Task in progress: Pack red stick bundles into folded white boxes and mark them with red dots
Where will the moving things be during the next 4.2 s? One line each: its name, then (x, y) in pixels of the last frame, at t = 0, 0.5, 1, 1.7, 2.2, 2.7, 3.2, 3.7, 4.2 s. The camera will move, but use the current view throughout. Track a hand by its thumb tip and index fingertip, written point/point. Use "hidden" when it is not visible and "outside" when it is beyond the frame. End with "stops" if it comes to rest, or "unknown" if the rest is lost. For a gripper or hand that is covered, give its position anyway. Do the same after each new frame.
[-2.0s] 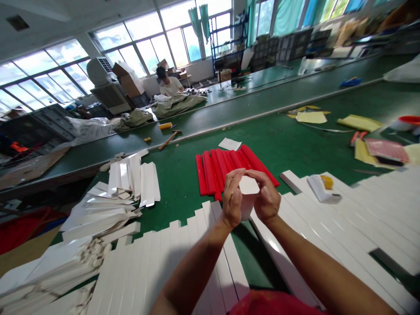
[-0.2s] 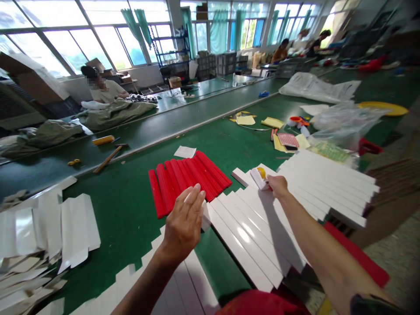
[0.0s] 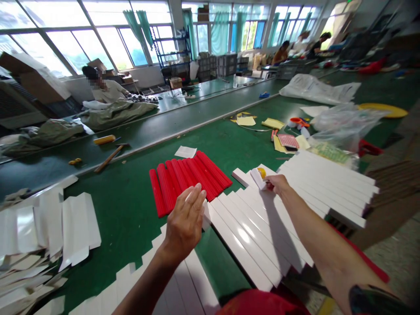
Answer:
long white box: (205, 216) (203, 219) (196, 210) (192, 207) (188, 214) (204, 253) (226, 278) (194, 229) hidden
left hand: (201, 208)/(209, 193) (201, 209)/(208, 194) (203, 208)/(206, 192) (201, 207)/(189, 185) (195, 222)/(198, 193) (196, 215)/(186, 193) (187, 248)/(175, 232) (16, 308)/outside outside
right hand: (265, 174)/(266, 177) (269, 182)/(268, 183) (250, 182)/(254, 188) (194, 201)/(205, 193) (196, 202)/(205, 203) (199, 229)/(205, 220) (205, 242)/(210, 229) unknown

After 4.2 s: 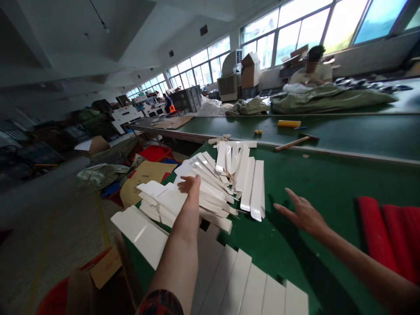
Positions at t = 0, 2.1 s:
pile of flat white box blanks: (226, 179) (326, 231)
left hand: (196, 178)/(189, 178) (274, 205)/(274, 194)
right hand: (279, 202)/(289, 190) (353, 307)/(353, 311)

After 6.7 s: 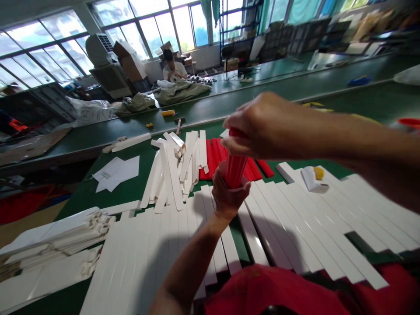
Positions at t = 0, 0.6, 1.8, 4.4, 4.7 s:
long white box: (231, 188) (233, 179) (231, 188) (238, 190) (237, 191)
left hand: (249, 182)/(220, 166) (243, 189)/(224, 170) (228, 172)/(233, 163) (238, 176)/(243, 166) (239, 175)/(242, 164)

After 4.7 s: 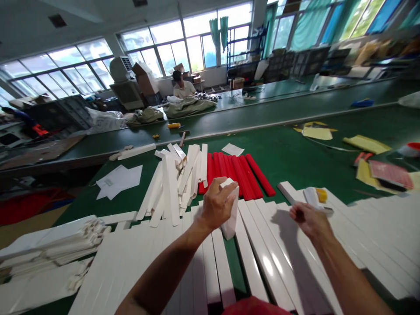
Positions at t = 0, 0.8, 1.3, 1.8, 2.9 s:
long white box: (230, 210) (228, 205) (226, 202) (233, 258) (219, 260)
left hand: (232, 193)/(235, 182) (229, 195)/(230, 177) (228, 190)/(226, 177) (220, 204)/(217, 195) (161, 213)/(170, 202)
right hand: (290, 196)/(295, 202) (226, 186)/(236, 191) (222, 210)/(228, 202) (222, 230)/(230, 218) (204, 219)/(194, 186)

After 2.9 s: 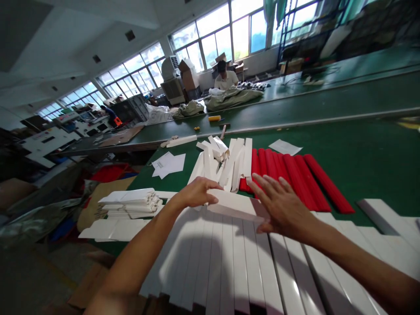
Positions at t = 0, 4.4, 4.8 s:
long white box: (236, 206) (281, 180) (287, 188)
left hand: (215, 200)/(223, 192) (303, 195)/(272, 167) (282, 181)/(274, 171)

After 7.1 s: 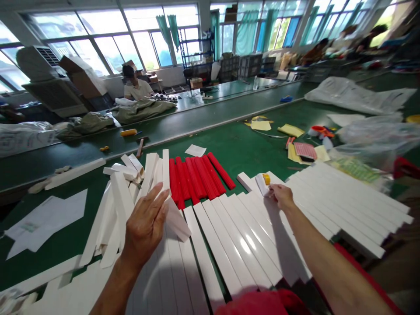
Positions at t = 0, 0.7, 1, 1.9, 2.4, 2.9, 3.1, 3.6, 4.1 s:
long white box: (174, 219) (193, 210) (163, 221) (153, 217) (156, 222) (199, 247) stops
long white box: hidden hidden hidden hidden hidden hidden hidden (136, 193) (150, 204)
left hand: (167, 207)/(172, 191) (174, 205)/(174, 189) (183, 202)/(182, 184) (194, 204)/(188, 181) (187, 201)/(161, 189) (123, 253)/(114, 245) (136, 242)/(130, 232) (136, 205)/(143, 199) (134, 200)/(128, 192)

